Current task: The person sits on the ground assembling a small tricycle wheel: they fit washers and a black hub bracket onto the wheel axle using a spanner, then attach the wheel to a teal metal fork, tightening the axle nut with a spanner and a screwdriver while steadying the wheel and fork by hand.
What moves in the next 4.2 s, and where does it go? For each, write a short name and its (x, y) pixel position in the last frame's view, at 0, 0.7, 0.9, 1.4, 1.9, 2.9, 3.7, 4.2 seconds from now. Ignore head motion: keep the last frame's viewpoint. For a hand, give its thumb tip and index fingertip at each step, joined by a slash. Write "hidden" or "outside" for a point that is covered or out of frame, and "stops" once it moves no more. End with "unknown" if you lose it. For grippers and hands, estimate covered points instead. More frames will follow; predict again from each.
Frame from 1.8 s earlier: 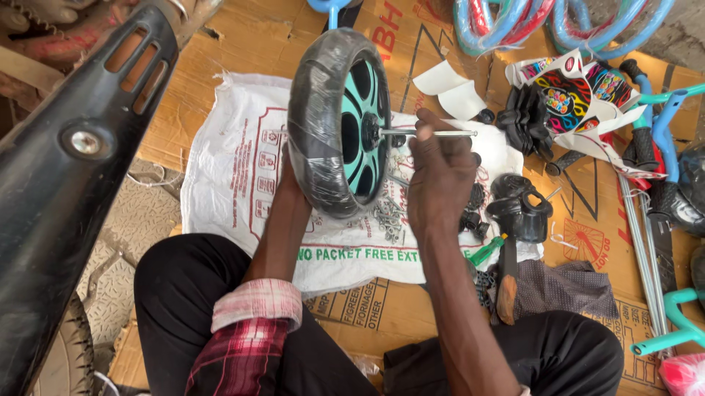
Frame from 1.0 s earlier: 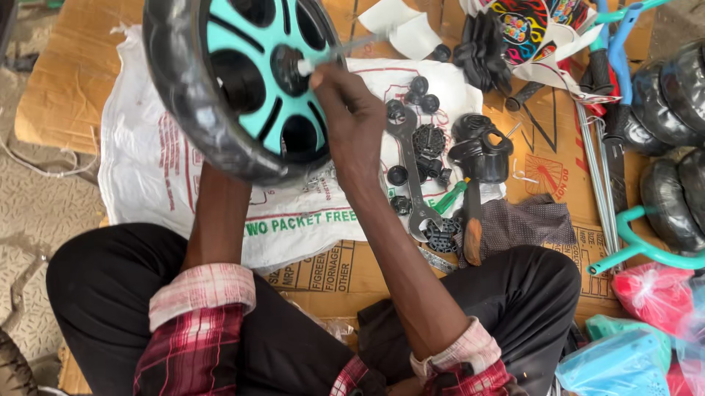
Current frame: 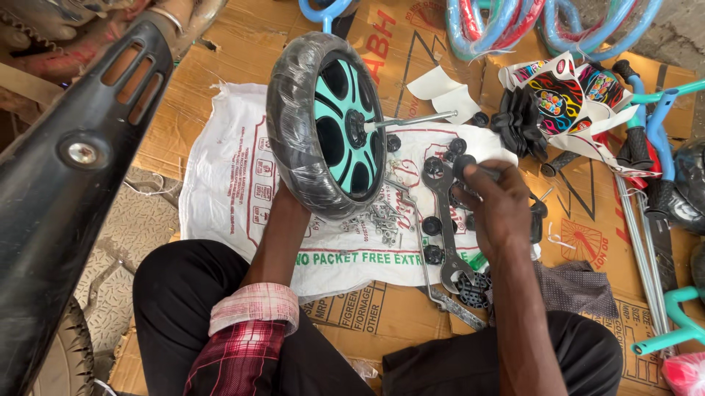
black and teal wheel with crank axle: (327, 125) (322, 127) (322, 131) (323, 130) (323, 128) (333, 132) (342, 131) (328, 134)
black plastic hub bracket: (476, 173) (460, 126) (467, 132) (436, 133) (405, 145) (408, 151) (422, 155) (417, 172)
right hand: (470, 170)/(479, 163) (472, 117)/(471, 102) (474, 123)/(473, 107) (418, 155)/(420, 116) (387, 162)/(396, 135) (397, 153)/(414, 154) (406, 155)/(411, 128) (439, 161)/(392, 183)

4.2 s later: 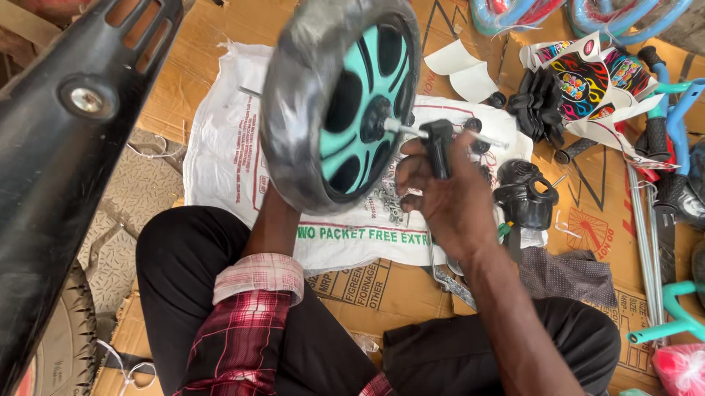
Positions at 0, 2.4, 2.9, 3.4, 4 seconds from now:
black and teal wheel with crank axle: (342, 101) (337, 104) (327, 104) (326, 103) (354, 112)
black plastic hub bracket: (437, 145) (384, 77) (379, 81) (373, 85) (411, 109)
left hand: (302, 108)/(309, 98) (318, 112)/(327, 108) (315, 115)/(325, 113) (309, 113)/(323, 110) (319, 110)/(340, 102)

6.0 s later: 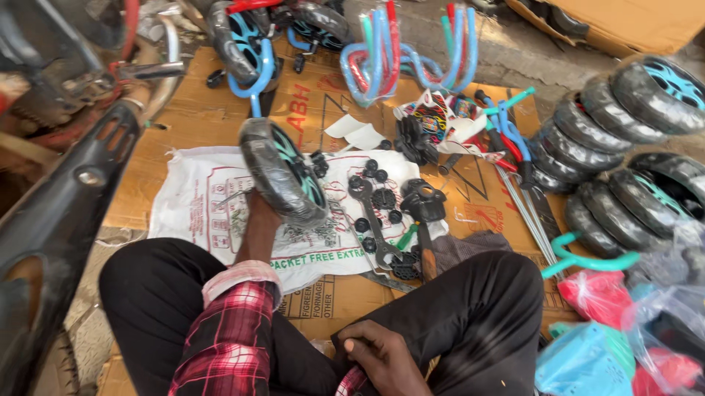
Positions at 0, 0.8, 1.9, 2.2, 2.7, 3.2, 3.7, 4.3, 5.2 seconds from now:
black and teal wheel with crank axle: (283, 172) (269, 182) (295, 168) (295, 165) (291, 153) (271, 128) (265, 120) (270, 123) (283, 133)
black plastic hub bracket: (319, 165) (317, 178) (332, 158) (331, 154) (325, 141) (302, 103) (293, 88) (294, 93) (324, 114)
black plastic hub bracket: hidden hidden (251, 184) (262, 184) (279, 185) (264, 165) (262, 160) (266, 165) hidden
teal metal fork: (573, 260) (573, 260) (549, 242) (542, 237) (347, 256) (335, 240) (331, 213) (336, 211) (338, 209)
left hand: (260, 167)/(278, 156) (245, 178)/(260, 176) (267, 170)/(282, 180) (254, 159)/(278, 166) (257, 162)/(277, 172) (233, 146)/(262, 157) (225, 140)/(258, 148) (233, 145)/(270, 155) (239, 141)/(272, 151)
right hand: (347, 342)/(342, 341) (429, 249)/(427, 243) unknown

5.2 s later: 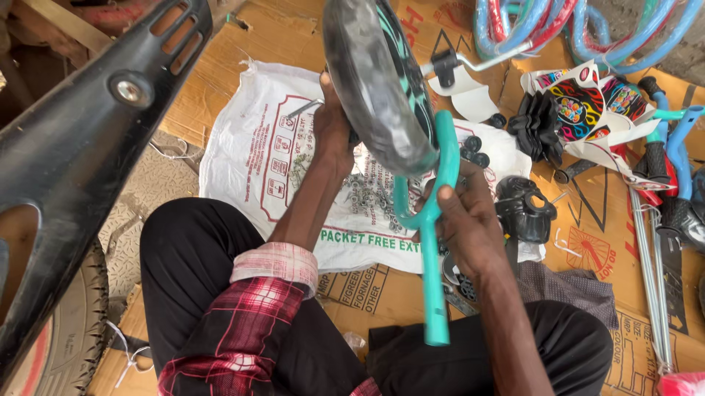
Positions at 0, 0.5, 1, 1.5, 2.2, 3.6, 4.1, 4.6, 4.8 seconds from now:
black and teal wheel with crank axle: (380, 79) (366, 76) (368, 52) (387, 32) (408, 25) (484, 16) outside (512, 4) (508, 5)
black plastic hub bracket: (444, 67) (426, 60) (445, 34) outside (481, 17) (570, 13) hidden hidden hidden
teal metal fork: (427, 218) (410, 203) (411, 180) (437, 96) (432, 111) (407, 126) (398, 106) stops
left hand: (323, 76)/(359, 98) (304, 76)/(346, 86) (291, 30)/(336, 49) outside outside outside outside outside/(411, 12) outside/(402, 20)
right hand: (446, 186)/(443, 165) (440, 183)/(431, 154) (444, 167)/(442, 141) (425, 109)/(432, 89) (527, 48)/(571, 11) (536, 28)/outside (538, 48)/(538, 12) (532, 53)/(529, 24) (530, 52)/(528, 27)

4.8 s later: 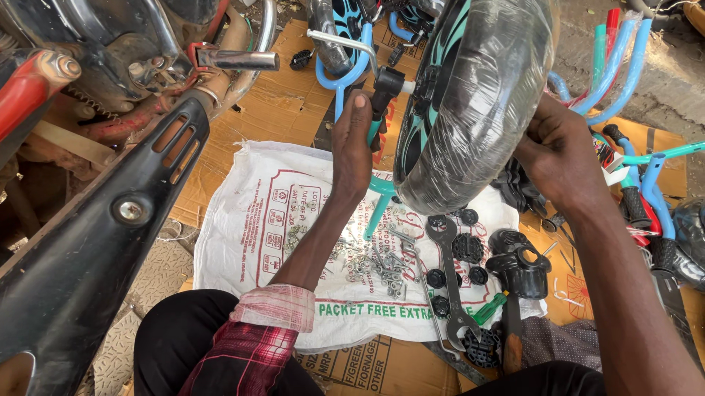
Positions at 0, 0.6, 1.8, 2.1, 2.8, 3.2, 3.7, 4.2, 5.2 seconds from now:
black and teal wheel with crank axle: (474, 99) (451, 102) (454, 104) (451, 109) (442, 108) (473, 99) (476, 107) (453, 108) (458, 112)
black plastic hub bracket: hidden (508, 107) (509, 122) (509, 117) (499, 111) hidden hidden hidden hidden
black plastic hub bracket: (386, 89) (367, 90) (373, 85) (372, 83) (359, 85) (388, 89) (390, 90) (371, 89) (377, 91)
left hand: (357, 95)/(382, 112) (340, 95)/(374, 118) (373, 95)/(380, 128) (373, 96)/(381, 122) (364, 99)/(372, 124) (365, 92)/(388, 120) (369, 94)/(396, 113) (350, 95)/(379, 127) (355, 98)/(385, 123)
right hand: (499, 134)/(494, 114) (483, 121)/(477, 99) (492, 142)/(482, 109) (491, 137)/(487, 132) (484, 134)/(474, 121) (507, 152)/(499, 148) (485, 168)/(483, 121) (466, 156)/(470, 91) (471, 164)/(481, 103)

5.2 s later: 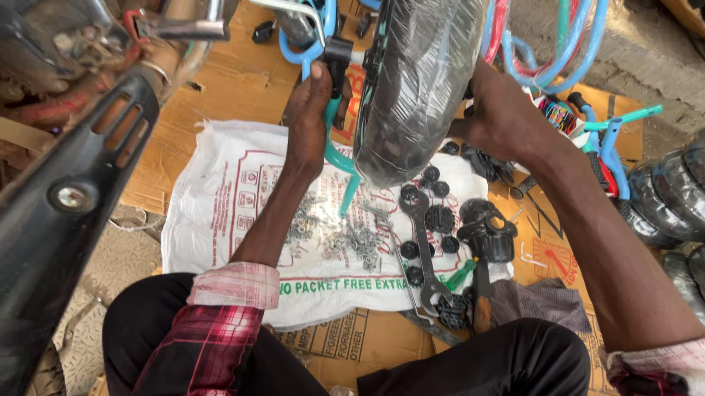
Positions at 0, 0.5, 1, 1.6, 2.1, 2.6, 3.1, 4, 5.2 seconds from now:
black and teal wheel with crank axle: (419, 79) (415, 75) (407, 83) (396, 88) (412, 102) (401, 89) (409, 92) (394, 95) (402, 87)
black plastic hub bracket: hidden hidden hidden hidden hidden (458, 87) (466, 91) (453, 101) (457, 101)
teal metal fork: (351, 171) (341, 169) (341, 173) (337, 171) (343, 177) (340, 172) (343, 172) (330, 166) (343, 174)
left hand: (312, 67)/(347, 94) (316, 20)/(348, 47) (325, 33)/(330, 76) (316, 33)/(327, 78) (322, 41)/(327, 83) (318, 41)/(320, 83) (324, 43)/(327, 87) (317, 40)/(332, 82) (275, 107)/(282, 101)
right hand: (434, 133)/(442, 70) (432, 129)/(437, 78) (424, 135)/(432, 74) (445, 111)/(429, 78) (442, 123)/(431, 72) (427, 250)/(449, 242) (504, 171)/(523, 156) (435, 130)/(446, 116) (434, 132)/(450, 137)

